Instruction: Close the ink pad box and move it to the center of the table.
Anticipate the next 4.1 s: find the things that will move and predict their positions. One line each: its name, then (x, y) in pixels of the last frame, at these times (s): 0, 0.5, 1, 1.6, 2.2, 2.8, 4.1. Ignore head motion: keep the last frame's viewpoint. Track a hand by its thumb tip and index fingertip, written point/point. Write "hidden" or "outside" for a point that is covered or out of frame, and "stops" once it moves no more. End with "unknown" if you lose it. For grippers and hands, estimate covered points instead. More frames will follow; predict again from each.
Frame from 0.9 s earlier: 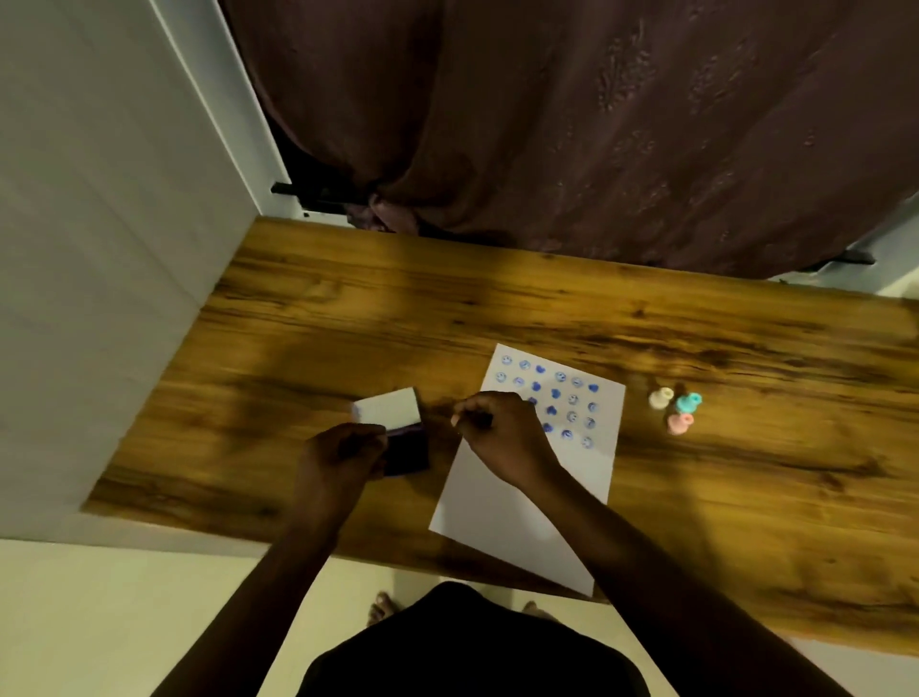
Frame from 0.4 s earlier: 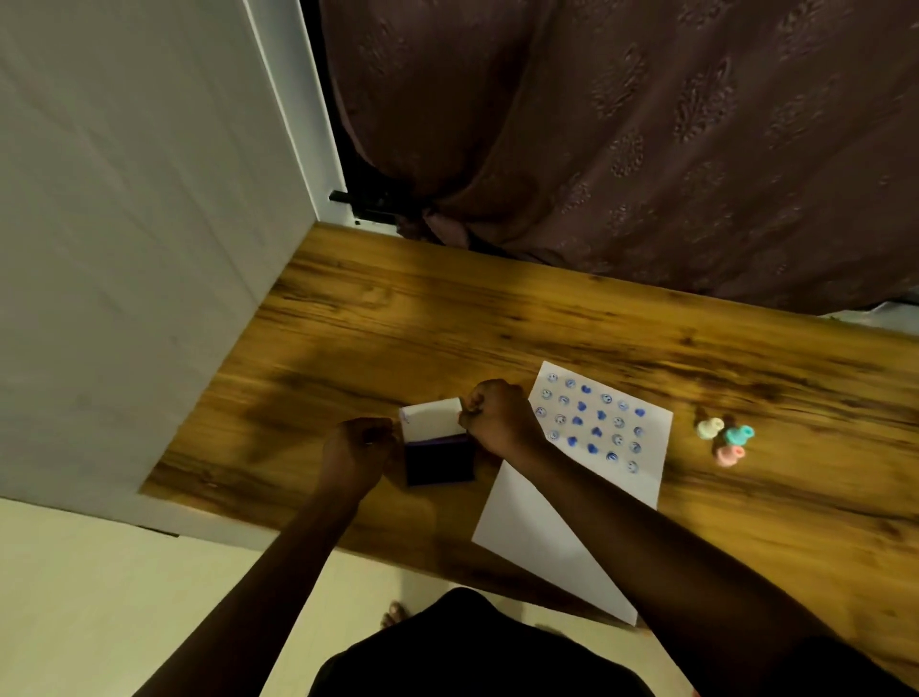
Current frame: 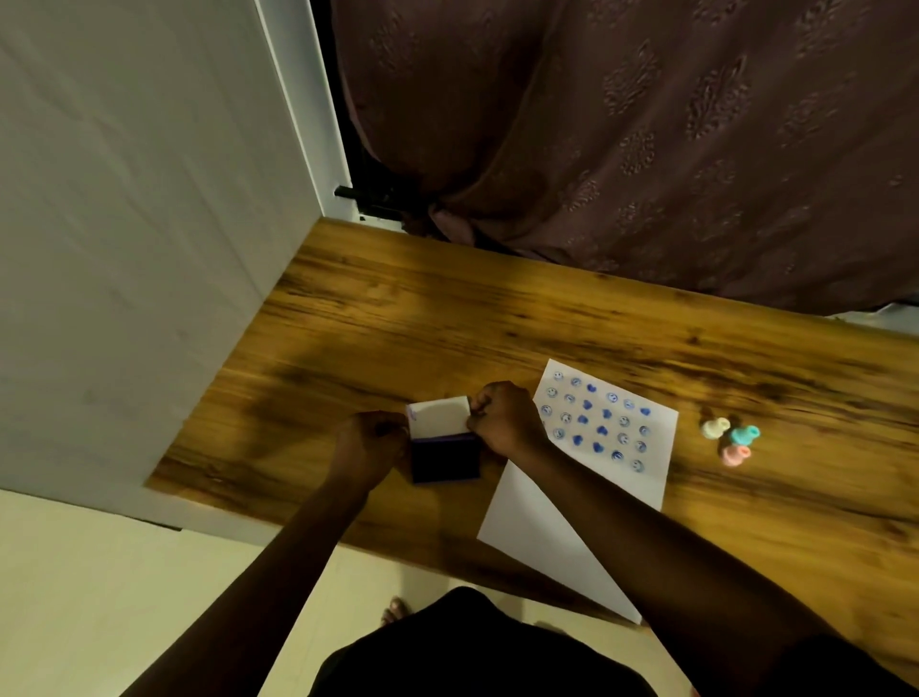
ink pad box with white lid: (442, 440) (443, 441) (447, 447) (448, 465) (448, 469) (451, 465) (739, 503)
left hand: (398, 439)/(417, 435) (402, 438)/(419, 422) (405, 441)/(423, 418) (411, 448)/(425, 445) (415, 474)/(419, 452) (414, 472)/(414, 450) (701, 498)/(699, 470)
right hand: (468, 423)/(471, 413) (468, 428)/(474, 409) (482, 432)/(481, 419) (485, 463)/(478, 451) (478, 467)/(477, 452) (486, 465)/(485, 452) (788, 522)/(781, 514)

